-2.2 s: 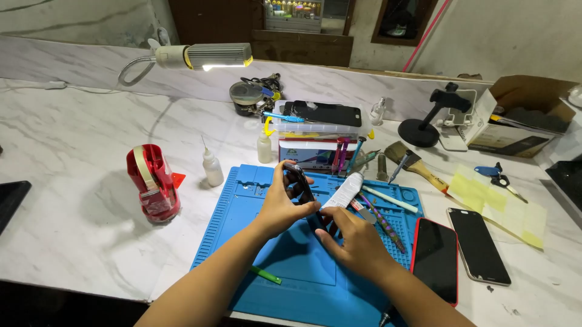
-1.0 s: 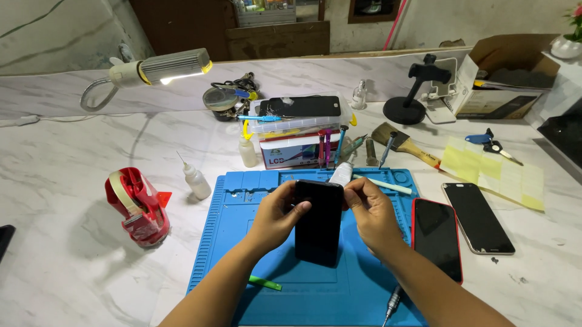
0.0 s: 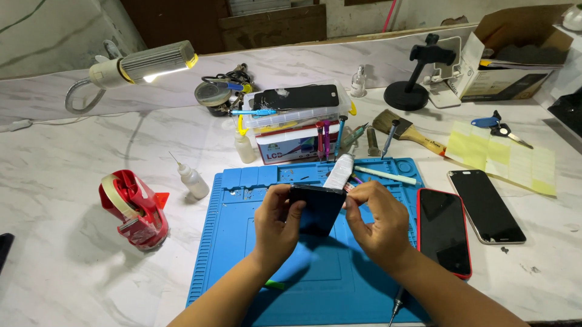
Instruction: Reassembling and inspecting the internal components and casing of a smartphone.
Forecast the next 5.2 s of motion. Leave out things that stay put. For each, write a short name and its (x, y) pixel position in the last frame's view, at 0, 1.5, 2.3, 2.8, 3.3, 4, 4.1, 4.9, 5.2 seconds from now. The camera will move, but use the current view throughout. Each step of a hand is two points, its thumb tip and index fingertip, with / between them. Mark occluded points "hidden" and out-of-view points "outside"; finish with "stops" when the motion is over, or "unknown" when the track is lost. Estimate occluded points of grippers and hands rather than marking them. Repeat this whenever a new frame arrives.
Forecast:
dark blue smartphone with white label: (316, 209) (344, 186) (365, 200) (346, 208) (379, 186) (370, 199) (370, 200) (370, 207) (371, 210)
left hand: (301, 202)/(296, 195) (150, 194)/(134, 184) (237, 204)/(242, 198) (365, 203)/(375, 208) (347, 222)/(354, 234) (262, 257)/(258, 258) (262, 255)/(258, 255) (119, 214)/(123, 227) (133, 218)/(135, 220)
right hand: (349, 201)/(349, 205) (357, 173)/(343, 169) (368, 179)/(328, 183) (363, 180)/(327, 187) (383, 164)/(341, 173) (364, 177)/(326, 191) (367, 177)/(327, 190) (368, 183)/(327, 199) (367, 185)/(325, 201)

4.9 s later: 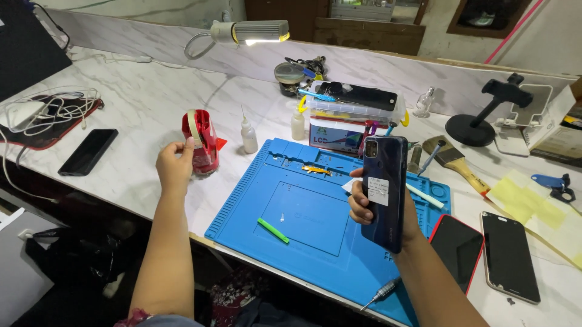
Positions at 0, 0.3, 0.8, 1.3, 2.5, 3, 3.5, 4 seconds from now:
dark blue smartphone with white label: (384, 193) (383, 195) (379, 195) (375, 196) (369, 189) (368, 183) (367, 177) (376, 172)
red tape dispenser: (202, 143) (202, 143) (184, 142) (190, 139) (195, 142) stops
left hand: (192, 138)/(190, 149) (201, 143)/(201, 145) (207, 141)/(205, 144) (212, 149)/(207, 151) (346, 133)/(344, 153) (344, 155)/(337, 166) (347, 152)/(339, 163) (351, 150)/(340, 159)
right hand: (389, 173)/(350, 174) (388, 173)/(348, 174) (386, 173)/(345, 176) (383, 174)/(343, 176) (374, 165)/(361, 168) (372, 165)/(369, 166) (370, 163)/(374, 163) (374, 163)/(389, 161)

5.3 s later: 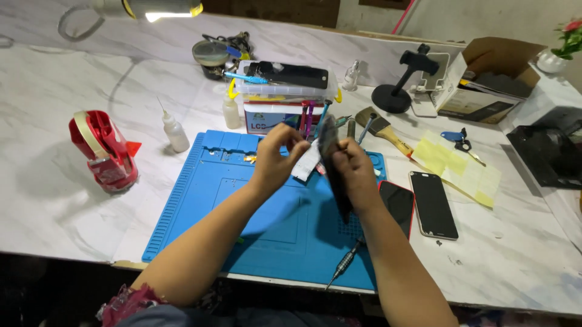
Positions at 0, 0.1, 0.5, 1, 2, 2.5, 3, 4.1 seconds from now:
dark blue smartphone with white label: (335, 166) (372, 155) (406, 146) (383, 146) (321, 179) (324, 177) (317, 182) (312, 188)
silver precision screwdriver: (345, 263) (345, 263) (357, 239) (97, 188) outside hidden hidden hidden
left hand: (313, 142)/(303, 143) (338, 190)/(326, 187) (338, 258)/(353, 242) (100, 205)/(87, 217) (2, 217)/outside (35, 215)/(35, 216) (96, 155)/(107, 161) (102, 172)/(102, 166)
right hand: (334, 151)/(332, 153) (384, 128)/(369, 136) (418, 131)/(387, 131) (390, 133)/(361, 136) (317, 154)/(302, 165) (320, 153)/(305, 164) (315, 158)/(300, 167) (306, 169)/(295, 173)

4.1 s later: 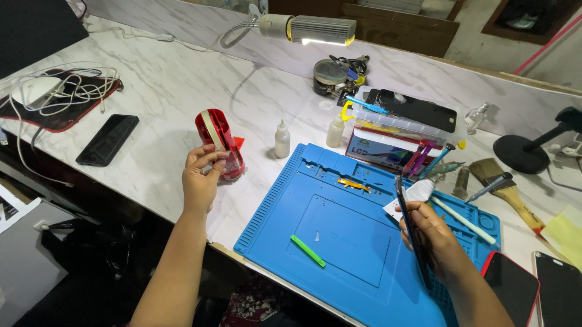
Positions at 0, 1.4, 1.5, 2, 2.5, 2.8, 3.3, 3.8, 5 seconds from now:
dark blue smartphone with white label: (413, 233) (406, 232) (404, 234) (416, 213) (425, 207) (427, 208) (420, 223) (408, 228) (432, 227)
left hand: (224, 160)/(226, 155) (192, 162)/(193, 167) (189, 165)/(189, 172) (384, 206)/(381, 212) (403, 199)/(391, 207) (404, 201)/(388, 207) (406, 221)/(398, 222) (401, 231)/(395, 230) (194, 141)/(191, 133)
right hand: (412, 212)/(395, 210) (404, 217)/(393, 215) (402, 216)/(392, 215) (418, 205)/(420, 198) (428, 202)/(438, 197) (424, 205)/(437, 199) (423, 212)/(427, 209) (402, 219)/(408, 215) (433, 207)/(400, 215)

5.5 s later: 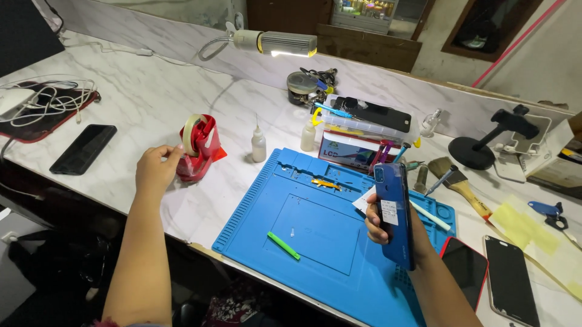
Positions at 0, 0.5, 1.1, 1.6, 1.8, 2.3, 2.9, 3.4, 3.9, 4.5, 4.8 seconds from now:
dark blue smartphone with white label: (395, 215) (394, 217) (396, 216) (380, 212) (378, 208) (381, 204) (386, 206) (376, 224) (365, 236) (375, 231) (371, 223)
left hand: (181, 148)/(180, 156) (177, 148)/(179, 151) (176, 161)/(176, 167) (202, 177)/(202, 177) (303, 224)/(301, 223) (356, 244)/(349, 241) (357, 238)/(345, 242) (366, 266)/(355, 269) (373, 291)/(354, 270) (295, 203)/(288, 200) (177, 176)/(170, 164)
right hand: (398, 197)/(366, 200) (399, 196)/(367, 200) (400, 195)/(369, 197) (384, 199)/(377, 202) (377, 206)/(377, 198) (376, 205)/(387, 194) (376, 209)/(394, 201) (386, 207)/(380, 216) (373, 208)/(356, 237) (363, 211)/(356, 225) (385, 204)/(352, 209)

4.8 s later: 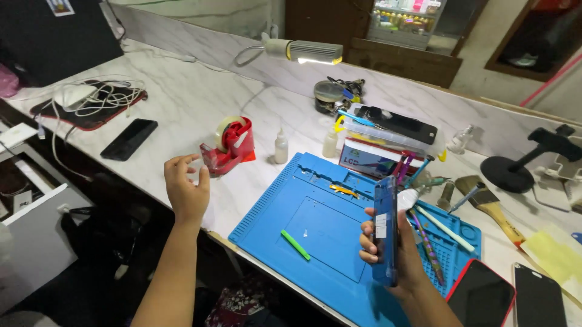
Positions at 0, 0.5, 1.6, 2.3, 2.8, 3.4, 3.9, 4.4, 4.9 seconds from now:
dark blue smartphone with white label: (386, 231) (379, 226) (397, 246) (387, 247) (372, 250) (362, 254) (365, 241) (378, 235) (372, 239)
left hand: (206, 169)/(200, 157) (208, 141)/(208, 147) (208, 149)/(208, 156) (186, 156)/(201, 159) (246, 185)/(245, 176) (338, 229)/(325, 201) (323, 227)/(308, 210) (303, 237)/(314, 218) (302, 225)/(306, 216)
right hand: (401, 213)/(367, 216) (396, 208)/(366, 200) (412, 216)/(386, 215) (402, 217)/(379, 217) (385, 223)/(369, 215) (375, 232)/(360, 219) (374, 226)/(364, 214) (394, 216)/(381, 208) (386, 220)/(375, 207)

